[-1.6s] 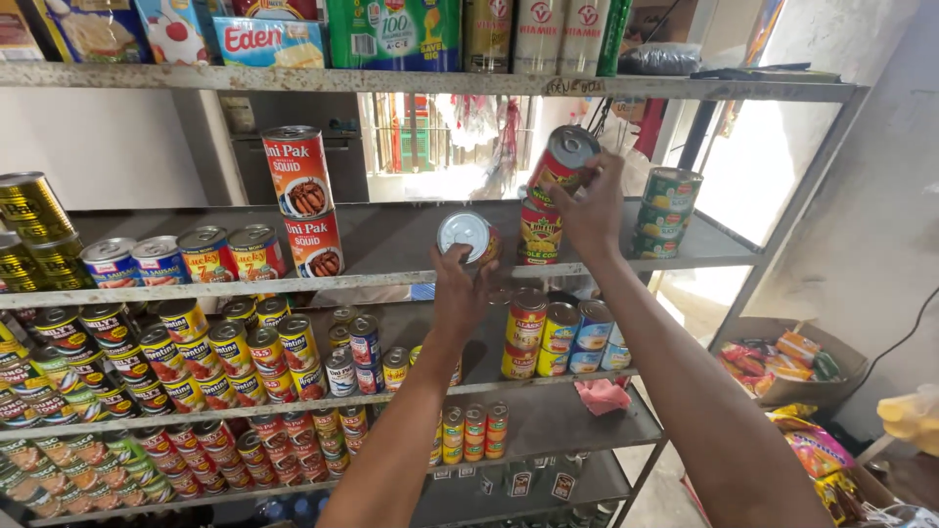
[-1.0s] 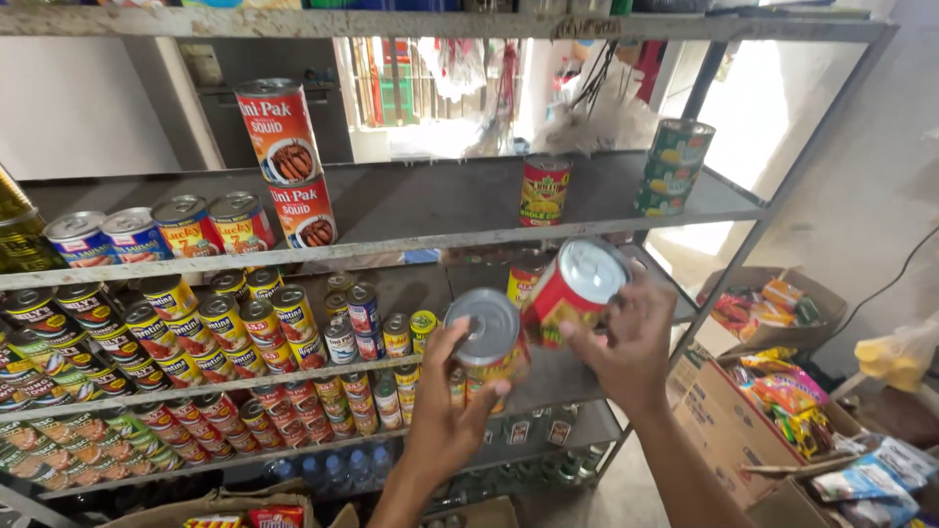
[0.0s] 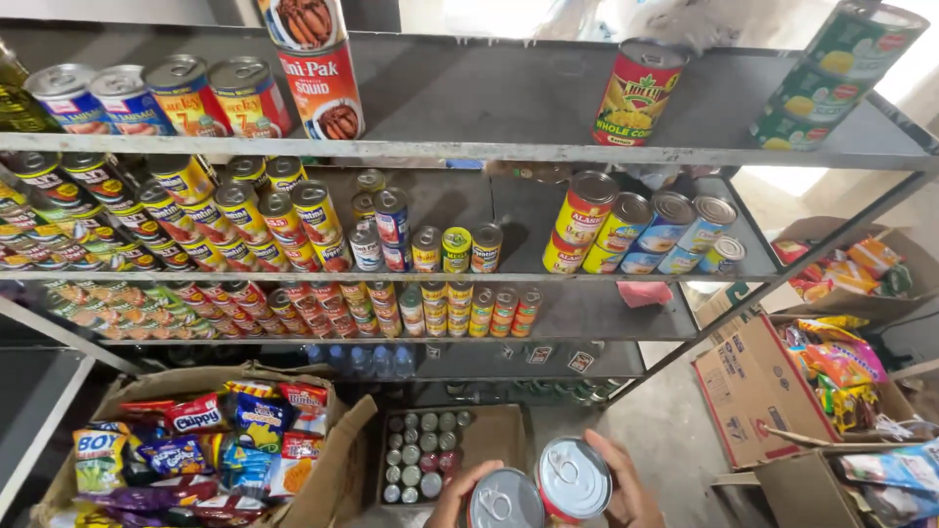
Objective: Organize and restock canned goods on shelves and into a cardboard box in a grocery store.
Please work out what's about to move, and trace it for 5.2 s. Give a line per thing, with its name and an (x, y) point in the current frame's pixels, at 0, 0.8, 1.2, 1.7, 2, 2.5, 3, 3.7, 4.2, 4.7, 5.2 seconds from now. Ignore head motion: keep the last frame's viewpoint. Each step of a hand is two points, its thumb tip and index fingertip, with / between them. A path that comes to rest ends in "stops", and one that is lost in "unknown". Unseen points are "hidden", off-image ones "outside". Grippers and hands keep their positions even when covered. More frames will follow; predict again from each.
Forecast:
red and yellow corn can: (506, 503) (473, 503) (467, 468) (464, 447) (465, 450) (471, 448) (469, 449) (476, 432) (475, 417) stops
red and yellow corn can: (572, 481) (484, 415) (473, 414) (471, 410) (468, 407) (464, 392) stops
left hand: (494, 511)/(486, 465) (471, 527)/(461, 466) (467, 482)/(458, 446) (469, 457)/(456, 431) (470, 458)/(457, 435) (476, 457)/(464, 433) (474, 456)/(462, 434) (477, 443)/(469, 420) (471, 429)/(469, 406) (469, 430)/(460, 404) (464, 458)/(451, 439)
right hand: (586, 492)/(594, 438) (503, 492)/(512, 436) (487, 471)/(498, 435) (484, 447)/(497, 422) (480, 437)/(491, 414) (468, 407)/(478, 388) (470, 402)/(479, 384) (492, 421)/(499, 406) (490, 433)/(493, 423) (488, 436)/(491, 428) (492, 449)/(494, 441)

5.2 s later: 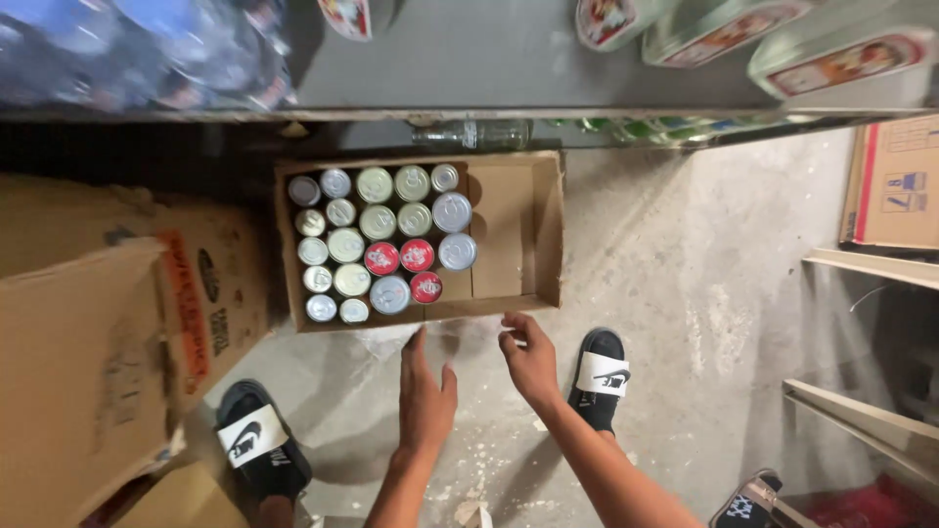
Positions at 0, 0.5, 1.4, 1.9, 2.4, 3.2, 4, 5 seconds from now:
left hand: (449, 366)/(421, 327) (442, 449)/(381, 385) (537, 459)/(415, 335) unknown
right hand: (504, 336)/(507, 317) (489, 411)/(497, 381) outside/(816, 515) unknown

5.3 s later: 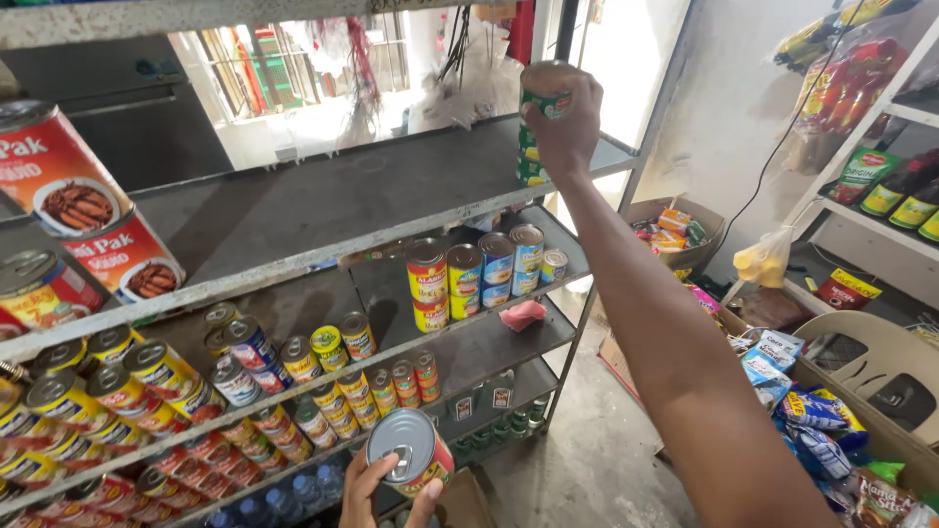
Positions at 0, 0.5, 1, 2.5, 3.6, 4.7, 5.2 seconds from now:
red and yellow corn can: (408, 450) (405, 460) (384, 511) outside (436, 524) (429, 518) (425, 516)
short green can: (547, 89) (520, 247) (463, 472) outside outside (461, 527) (453, 502)
left hand: (434, 482)/(386, 457) (434, 491)/(383, 462) outside/(357, 506) outside outside/(431, 512) outside/(425, 517) outside/(430, 517)
right hand: (529, 112)/(558, 90) (512, 278)/(552, 238) (477, 519)/(489, 466) outside/(465, 521) outside/(470, 515) outside/(465, 515) (454, 519)/(455, 488)

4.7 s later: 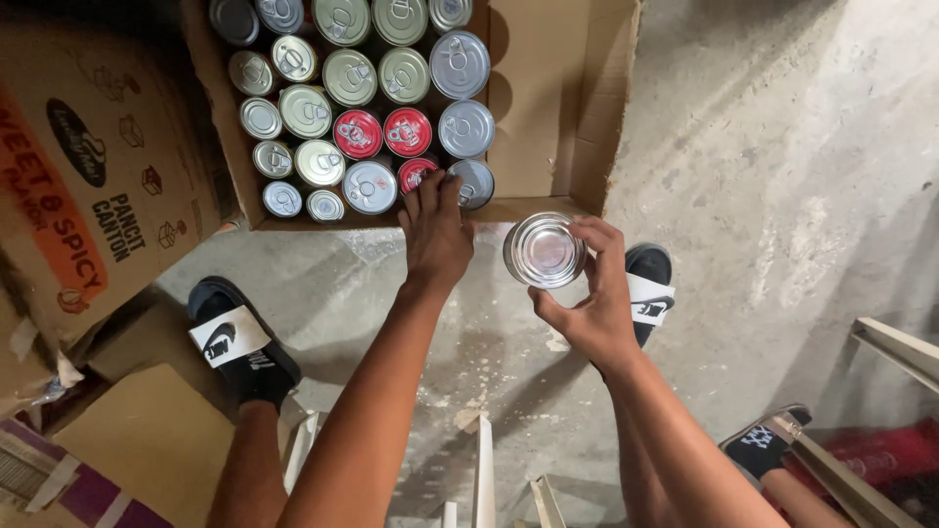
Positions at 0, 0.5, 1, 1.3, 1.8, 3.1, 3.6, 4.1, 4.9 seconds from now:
short green can: (544, 251) (525, 170) (485, 33) outside hidden hidden hidden hidden hidden
left hand: (472, 226)/(456, 177) (478, 248)/(470, 183) (495, 191)/(473, 91) (500, 205)/(479, 97) (497, 204)/(478, 100) outside/(223, 393) unknown
right hand: (536, 292)/(573, 228) (527, 217)/(569, 148) (501, 93)/(546, 26) (491, 63)/(534, 7) (504, 85)/(536, 30) unknown

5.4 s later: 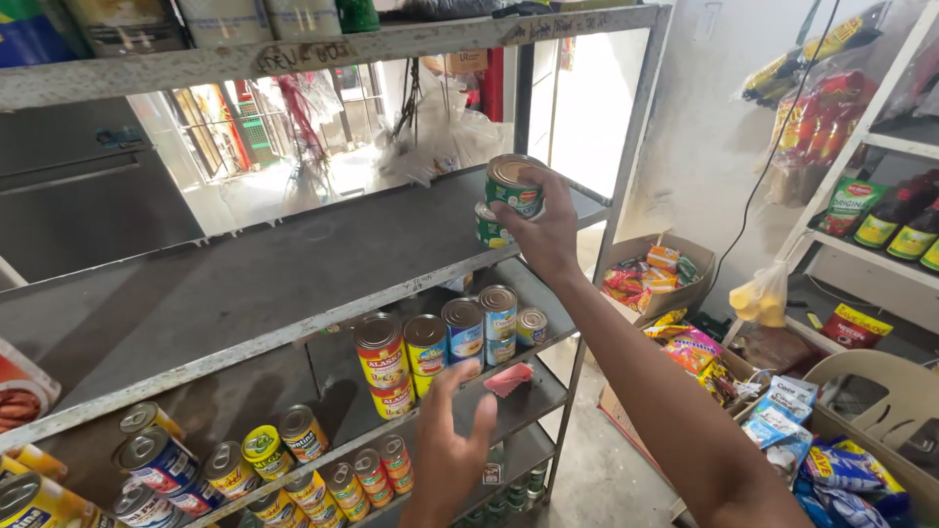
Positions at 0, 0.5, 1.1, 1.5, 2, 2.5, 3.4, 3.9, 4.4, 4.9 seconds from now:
short green can: (515, 185) (594, 267) (604, 305) (622, 340) (577, 462) outside outside outside outside (410, 518)
short green can: (494, 227) (506, 218) (499, 214) (477, 215) (456, 494) outside outside outside outside outside
left hand: (490, 398)/(469, 363) (503, 228)/(491, 201) (518, 226)/(488, 211) (497, 239)/(465, 225) outside/(411, 485) outside outside outside outside outside
right hand: (498, 208)/(525, 174) (580, 297)/(614, 258) (590, 340)/(623, 298) (607, 376)/(645, 329) (573, 519)/(615, 424) outside outside outside outside/(433, 523) outside/(416, 504)

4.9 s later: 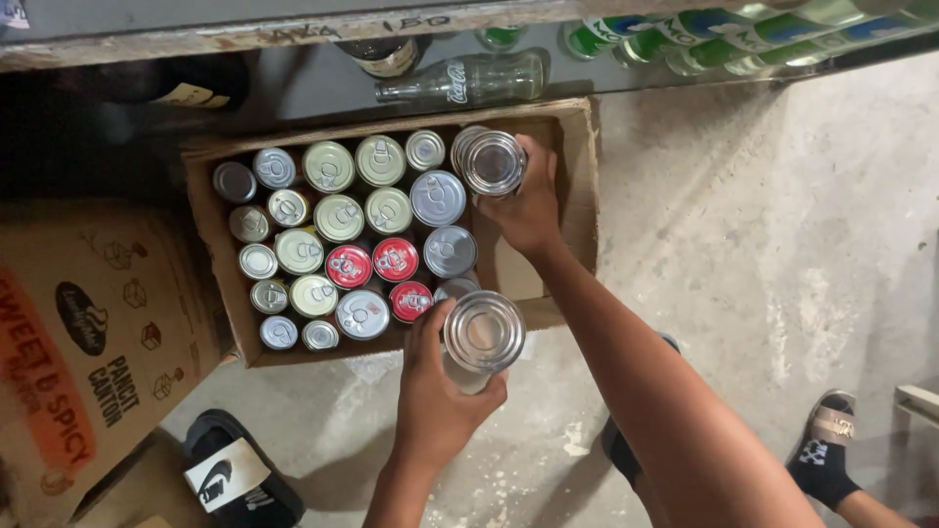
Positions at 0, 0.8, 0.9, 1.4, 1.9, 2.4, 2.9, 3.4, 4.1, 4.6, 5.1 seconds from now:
short green can: (493, 163) (449, 170) (449, 170) (449, 170) (449, 170) (449, 170) (449, 170) (449, 170) (449, 170) hidden hidden
short green can: (483, 333) (473, 329) (473, 323) (481, 289) (486, 245) (471, 231) (437, 254) (437, 254) (437, 254) hidden hidden
left hand: (501, 374)/(449, 300) (497, 358)/(446, 286) (500, 352)/(451, 280) (503, 299)/(486, 233) (483, 296)/(453, 235) (489, 300)/(454, 230) (487, 404)/(452, 330) outside unknown
right hand: (480, 198)/(514, 140) (522, 270)/(515, 205) (535, 327)/(509, 250) (510, 305)/(519, 232) (502, 264)/(524, 206) (490, 253)/(513, 201) (488, 339)/(513, 284) outside/(459, 456) unknown

